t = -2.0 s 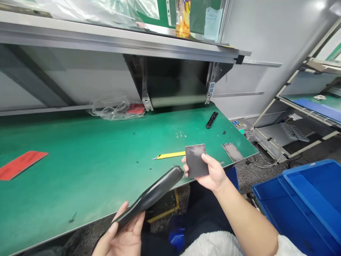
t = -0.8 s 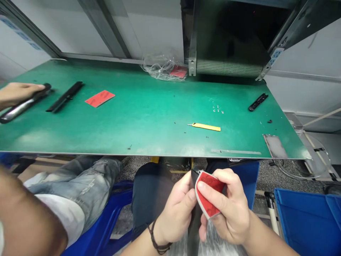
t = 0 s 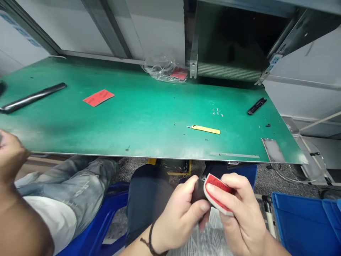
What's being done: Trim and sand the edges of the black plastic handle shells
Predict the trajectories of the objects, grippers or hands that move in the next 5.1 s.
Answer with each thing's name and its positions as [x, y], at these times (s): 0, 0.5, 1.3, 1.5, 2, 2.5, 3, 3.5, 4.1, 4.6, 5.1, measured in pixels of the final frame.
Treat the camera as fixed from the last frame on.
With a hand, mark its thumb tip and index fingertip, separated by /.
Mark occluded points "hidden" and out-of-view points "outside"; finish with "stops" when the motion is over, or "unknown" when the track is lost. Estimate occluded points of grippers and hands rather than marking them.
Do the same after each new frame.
black plastic handle shell: [198, 193] [172, 202] [165, 202] [171, 203] [201, 200] [201, 216] [187, 202] [194, 189] [186, 216] [190, 208] [194, 194]
red and gray sanding pad: [218, 193] [224, 201] [219, 199] [220, 197] [231, 205] [222, 199] [231, 131] [232, 135] [204, 165] [197, 191] outside
left hand: [212, 201]/[210, 202] [200, 191]/[197, 206] [200, 194]/[192, 206] [208, 198]/[195, 207] [219, 211]/[210, 218] [207, 187]/[220, 204] [189, 167]/[190, 194] [191, 154]/[190, 159] [204, 160]/[206, 166] [199, 152]/[211, 156] [198, 151]/[209, 154]
right hand: [225, 214]/[210, 188] [233, 213]/[212, 194] [235, 213]/[210, 195] [234, 209]/[211, 193] [232, 208]/[220, 198] [230, 210]/[217, 197] [228, 135]/[229, 128] [231, 142]/[232, 131] [213, 183]/[196, 169] [206, 221]/[187, 206] outside/[183, 242]

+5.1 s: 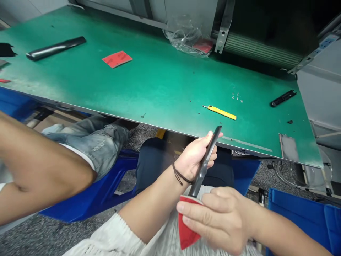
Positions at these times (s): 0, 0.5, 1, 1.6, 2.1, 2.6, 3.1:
black plastic handle shell: [202, 169] [203, 171] [212, 184] [191, 187] [188, 176] [193, 174] [184, 189]
red and gray sanding pad: [189, 223] [254, 131] [256, 162] [220, 163] [201, 170] [170, 220] [241, 121]
left hand: [212, 131]/[223, 137] [206, 143]/[207, 145] [229, 162]/[224, 145] [223, 153]/[224, 139] [219, 142]/[220, 134] [217, 143]/[218, 135] [216, 157]/[216, 144]
right hand: [206, 218]/[190, 204] [256, 146]/[254, 129] [260, 183]/[257, 157] [232, 188]/[215, 169] [204, 202]/[190, 181] [185, 230]/[173, 216] [244, 126]/[240, 119]

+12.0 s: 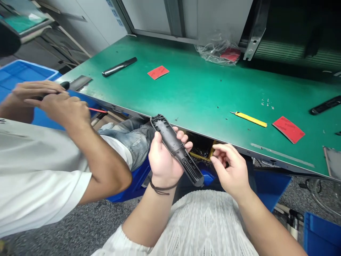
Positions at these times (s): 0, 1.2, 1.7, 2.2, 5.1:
black plastic handle shell: [177, 151] [187, 168] [194, 176] [203, 186] [200, 173]
yellow craft knife: [250, 119] [246, 116] [255, 124] [270, 141] [232, 169]
left hand: [159, 130]/[176, 131] [190, 142]/[190, 141] unknown
right hand: [214, 159]/[211, 153] [243, 117]/[243, 118] [245, 128]/[241, 121] [220, 157]/[231, 149] [194, 198]/[214, 177]

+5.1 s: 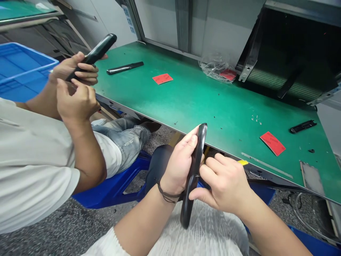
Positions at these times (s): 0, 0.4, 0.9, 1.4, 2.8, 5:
black plastic handle shell: [194, 175] [195, 174] [193, 170] [189, 159] [182, 152] [189, 171]
yellow craft knife: [224, 169] [227, 170] [222, 177] [218, 185] hidden hidden
left hand: [200, 134]/[204, 126] [197, 133]/[203, 126] [194, 130]/[200, 123] [185, 124]/[191, 117] [177, 123]/[185, 118] [189, 160]/[188, 170]
right hand: [188, 196]/[206, 180] [189, 190]/[206, 178] [188, 199]/[205, 189] [178, 223]/[203, 201] [207, 163]/[209, 168] [215, 171]/[210, 173]

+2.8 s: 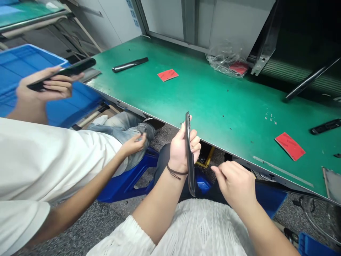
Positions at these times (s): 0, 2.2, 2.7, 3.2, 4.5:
black plastic handle shell: [190, 155] [198, 178] [205, 186] [204, 188] [216, 194]
left hand: [184, 124]/[192, 119] [197, 167]/[196, 176] [205, 175]/[201, 183] [203, 178]/[200, 185] [221, 182]/[222, 187]
right hand: [216, 167]/[218, 172] [226, 179]/[220, 180] [206, 221]/[218, 196] [200, 210]/[222, 201] [236, 180]/[235, 167]

